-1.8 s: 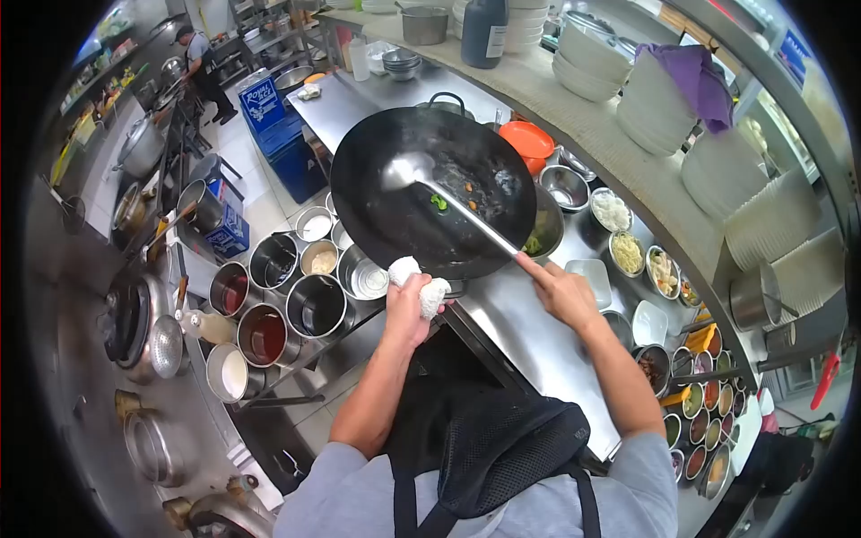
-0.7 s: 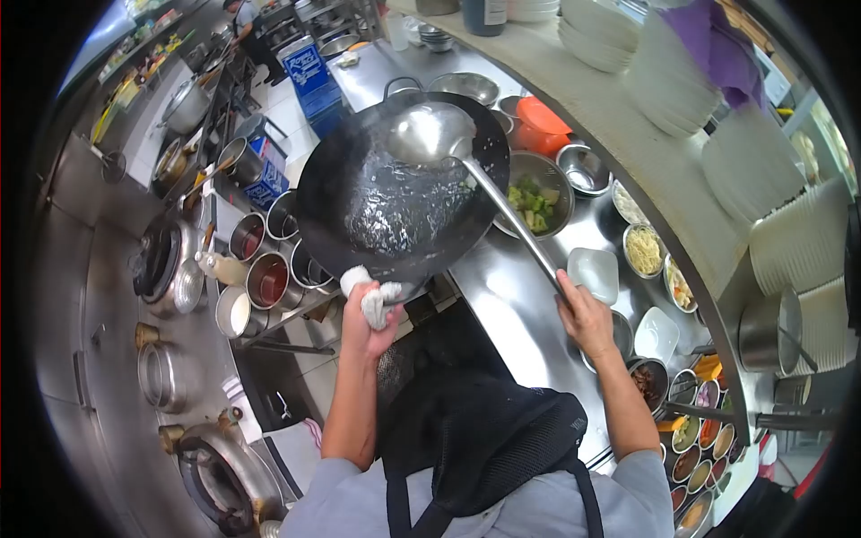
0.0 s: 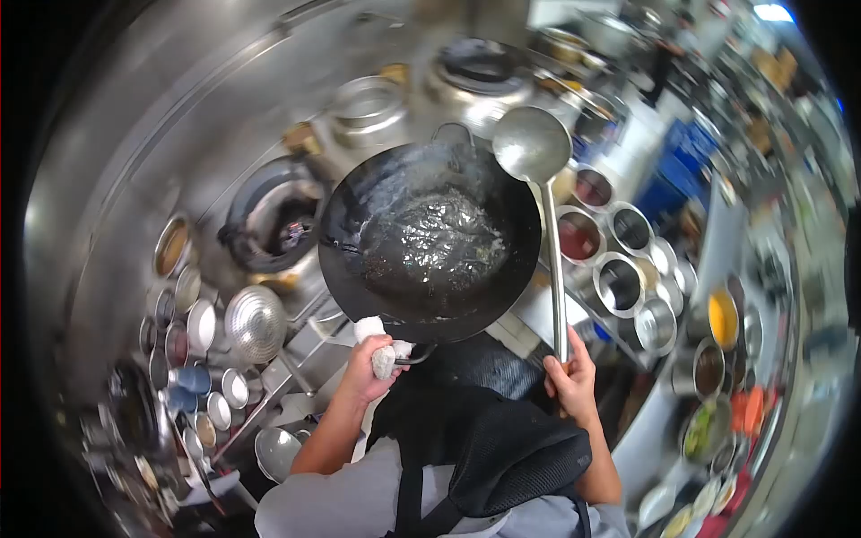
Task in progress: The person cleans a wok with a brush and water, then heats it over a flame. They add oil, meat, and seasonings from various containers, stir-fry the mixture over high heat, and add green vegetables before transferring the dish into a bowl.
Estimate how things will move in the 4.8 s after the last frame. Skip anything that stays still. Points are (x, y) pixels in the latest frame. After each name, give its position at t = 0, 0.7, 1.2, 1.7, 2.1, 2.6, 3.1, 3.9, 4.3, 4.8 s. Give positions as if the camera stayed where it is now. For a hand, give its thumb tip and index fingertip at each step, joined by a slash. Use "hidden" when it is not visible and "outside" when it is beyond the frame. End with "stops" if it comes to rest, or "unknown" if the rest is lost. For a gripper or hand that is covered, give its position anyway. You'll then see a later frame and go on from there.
black wok: (429, 242) (280, 223) stops
long steel ladle: (550, 226) (336, 139) (313, 131) (377, 107) (375, 101) (350, 116) (407, 37) (445, 33) stops
white cloth: (381, 346) (290, 276) (289, 315) (308, 339) (300, 340) stops
left hand: (383, 337)/(392, 339) (289, 269)/(293, 267) (287, 303)/(276, 317) (310, 347)/(294, 341) (281, 269)/(265, 264) (306, 168)/(305, 170) (313, 238)/(309, 238) stops
right hand: (547, 362)/(565, 325) (355, 173)/(361, 159) (323, 141)/(325, 141) (395, 133)/(396, 122) (392, 108)/(395, 109) (389, 123)/(384, 126) (409, 55)/(417, 49) (458, 57)/(462, 47) (457, 63)/(461, 54) (456, 66)/(459, 56)

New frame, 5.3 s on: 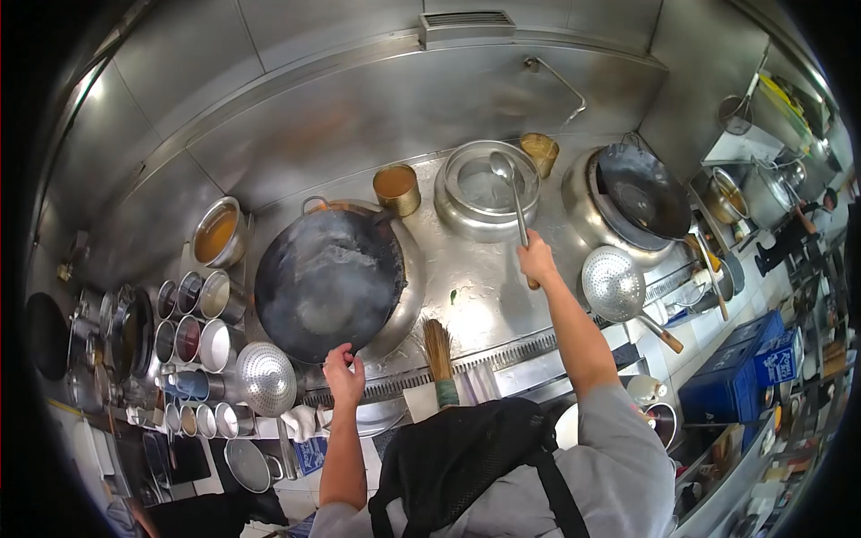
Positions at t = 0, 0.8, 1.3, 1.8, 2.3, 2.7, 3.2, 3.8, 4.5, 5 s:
long steel ladle: (518, 208) (435, 264) (382, 279) (275, 348) (229, 364) (225, 358) (222, 353) (235, 344) (247, 359) (262, 354)
bamboo wok brush: (440, 362) (440, 362) (440, 362) (439, 364) (421, 290) (341, 272) (330, 265) (354, 284) (309, 320) (367, 263)
left hand: (356, 359)/(347, 346) (378, 254)/(371, 251) (316, 335)/(313, 310) (304, 375)/(282, 364) (239, 410)/(235, 401) (239, 397)/(242, 390) (238, 391)/(239, 386) (252, 394)/(244, 377) (264, 401)/(281, 403) (281, 409)/(281, 398)
right hand: (524, 242)/(532, 222) (490, 303)/(482, 287) (435, 323)/(425, 296) (396, 364)/(399, 332) (376, 318)/(382, 305) (328, 294)/(324, 270) (318, 290)/(319, 264) (338, 308)/(339, 286) (310, 339)/(299, 314) (352, 287)/(353, 263)

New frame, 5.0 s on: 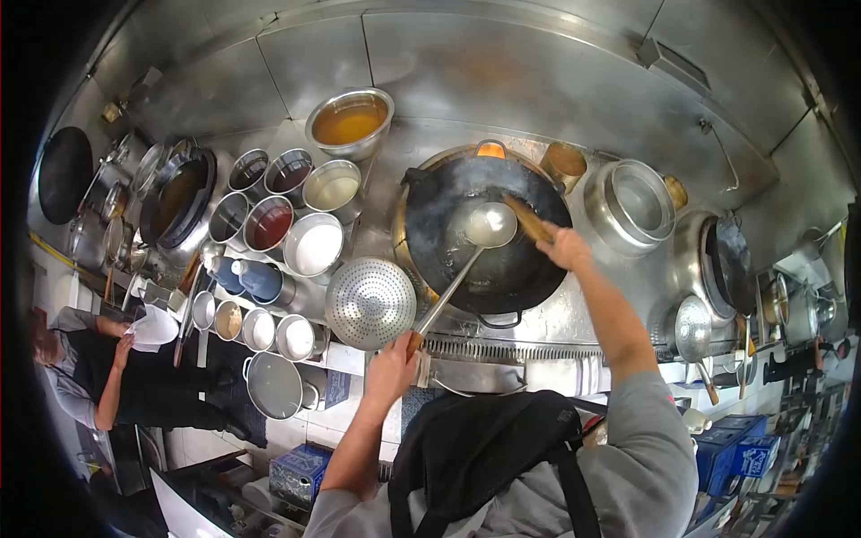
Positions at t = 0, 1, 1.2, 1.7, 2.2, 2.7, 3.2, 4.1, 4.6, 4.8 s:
long steel ladle: (455, 284) (464, 275) (466, 279) (502, 275) (606, 293) (587, 367) (584, 342) stops
white cloth: (417, 369) (417, 369) (417, 369) (417, 369) (417, 369) (417, 369) (417, 369) (408, 363) (421, 346) (472, 344)
bamboo wok brush: (533, 225) (537, 231) (551, 193) (628, 201) (807, 236) (690, 324) (463, 233) (528, 219) (541, 277) (523, 217)
left hand: (422, 352)/(417, 337) (429, 348)/(437, 345) (423, 352)/(417, 325) (436, 357)/(436, 339) (507, 393)/(523, 376) (545, 420)/(539, 403) (447, 395)/(439, 389) (410, 366)/(396, 352) (403, 339)/(430, 336) (453, 328)/(472, 327)
right hand: (539, 245)/(543, 222) (549, 258)/(553, 232) (566, 229)/(573, 199) (643, 232)/(646, 196) (789, 285)/(810, 265) (694, 358)/(704, 336) (472, 247)/(476, 241) (535, 238)/(536, 218) (573, 285)/(563, 272) (532, 235)/(533, 228)

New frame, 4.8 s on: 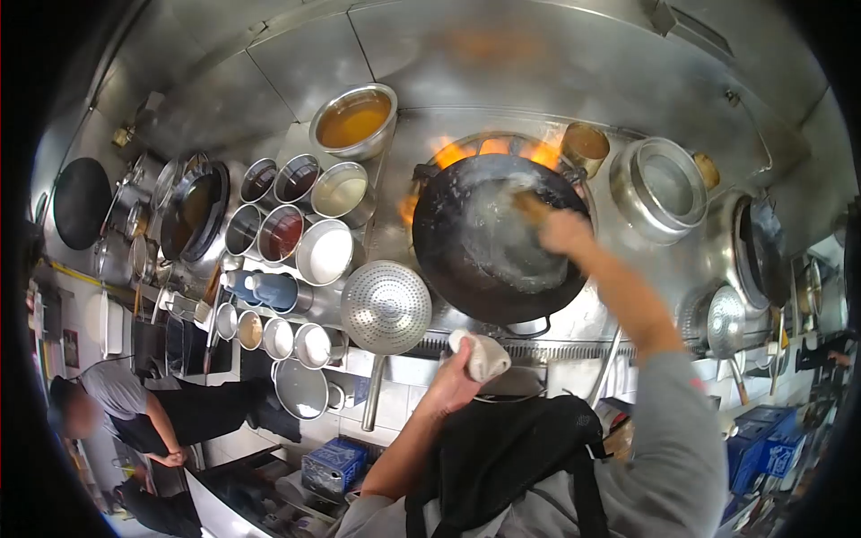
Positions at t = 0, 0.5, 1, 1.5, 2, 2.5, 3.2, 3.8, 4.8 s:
black wok: (502, 239) (506, 233) (496, 223) stops
white cloth: (482, 355) (496, 327) (499, 323) (493, 315) (491, 319) (491, 319) (499, 321) (497, 320) (492, 319)
bamboo wok brush: (537, 213) (552, 208) (539, 287) (448, 215) (476, 264) (488, 246) (547, 269) (525, 210) (531, 228)
left hand: (463, 338)/(485, 334) (505, 321)/(504, 316) (505, 321)/(501, 315) (510, 320)/(505, 316) (504, 321)/(504, 315) (501, 321)/(503, 318) (504, 325)/(508, 319) (501, 322)/(506, 317) (499, 322)/(500, 314)
right hand: (548, 231)/(550, 223) (566, 223)/(564, 196) (571, 306)/(565, 279) (447, 227)/(449, 233) (494, 294)/(498, 275) (500, 276)/(509, 247) (572, 288)/(565, 261) (532, 233)/(539, 215) (543, 244)/(547, 220)

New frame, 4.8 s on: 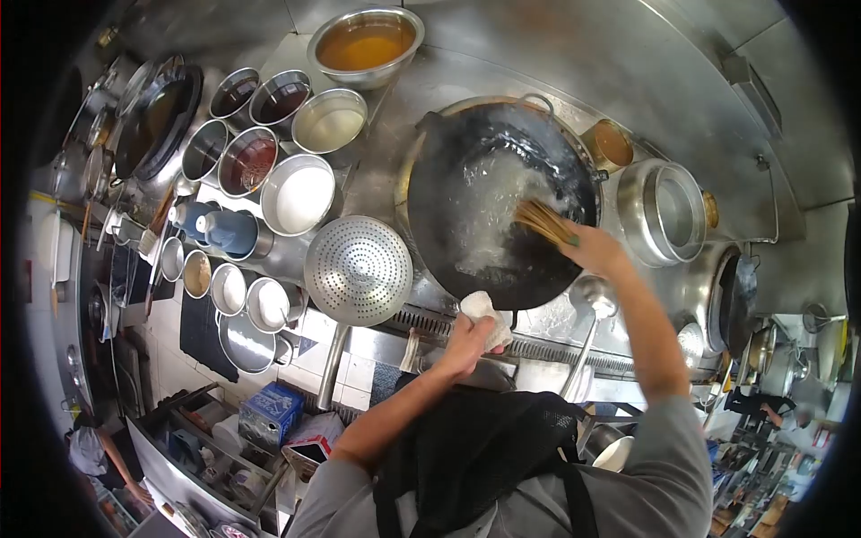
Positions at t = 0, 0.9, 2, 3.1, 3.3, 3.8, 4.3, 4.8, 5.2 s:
black wok: (503, 207) (504, 210) (505, 205) (504, 206) (499, 199) (507, 206) (510, 211) (540, 216) (615, 248)
white cloth: (486, 317) (483, 320) (475, 310) (476, 314) (474, 311) (479, 314) (484, 317) (515, 347) (537, 354)
bamboo wok brush: (549, 225) (484, 247) (462, 190) (543, 265) (545, 214) (538, 290) (566, 367) (587, 294) (645, 336)
left hand: (491, 320)/(492, 309) (487, 321)/(489, 314) (483, 315)/(477, 302) (481, 316)/(482, 306) (478, 311)/(478, 299) (484, 314)/(483, 306) (494, 315)/(493, 308) (521, 346)/(500, 328) (534, 365)/(535, 335)
right hand: (559, 248)/(566, 221) (514, 279)/(518, 252) (470, 217)/(473, 209) (558, 300)/(564, 265) (558, 237)/(563, 219) (558, 320)/(560, 288) (547, 412)/(575, 388) (604, 327)/(591, 304) (667, 342)/(652, 335)

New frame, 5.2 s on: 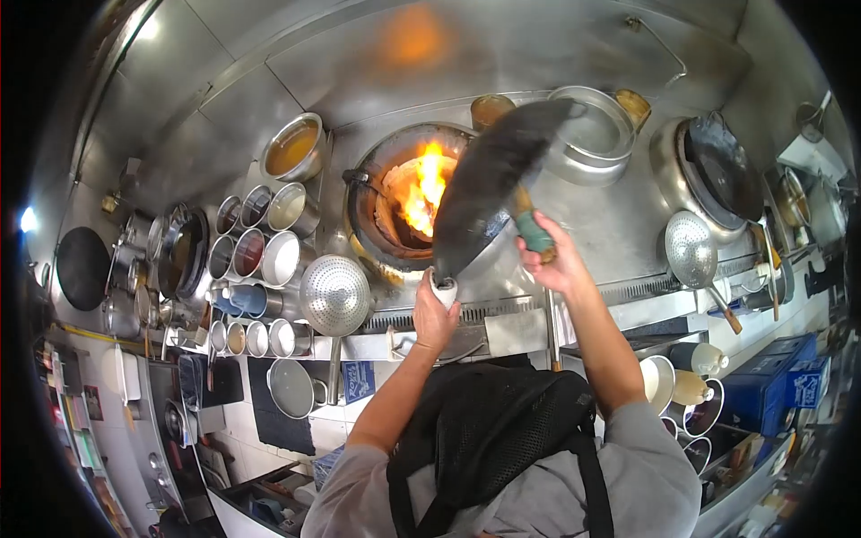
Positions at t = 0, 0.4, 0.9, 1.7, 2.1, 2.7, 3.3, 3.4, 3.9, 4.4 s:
black wok: (498, 182) (464, 178) (415, 202) (424, 198) (431, 191) (419, 202) stops
long steel ladle: (550, 316) (550, 316) (550, 316) (550, 316) (550, 316) (550, 316) (550, 316) (550, 316) (545, 272) (540, 232)
white cloth: (444, 289) (421, 278) (410, 284) (421, 310) (408, 295) (412, 283) (364, 335) (365, 350) (372, 345) (372, 345)
bamboo wok brush: (530, 226) (469, 255) (675, 226) (557, 239) (512, 225) (390, 187) (533, 255) (505, 289) (510, 309) (510, 309)
left hand: (453, 301)/(425, 271) (433, 285)/(409, 262) (414, 281)/(413, 277) (422, 307)/(408, 295) (415, 296)/(397, 281) (409, 279)/(410, 279) (367, 336)/(357, 322) (368, 353)/(355, 334) (373, 360)/(349, 356) (405, 441)/(403, 447)
right hand: (539, 214)/(525, 219) (495, 288)/(502, 254) (630, 269)/(671, 249) (550, 291)/(575, 260) (533, 261)/(529, 231) (392, 215)/(402, 186) (514, 293)/(541, 275) (493, 322)/(519, 309) (550, 297)/(561, 272) (549, 246)/(556, 228)

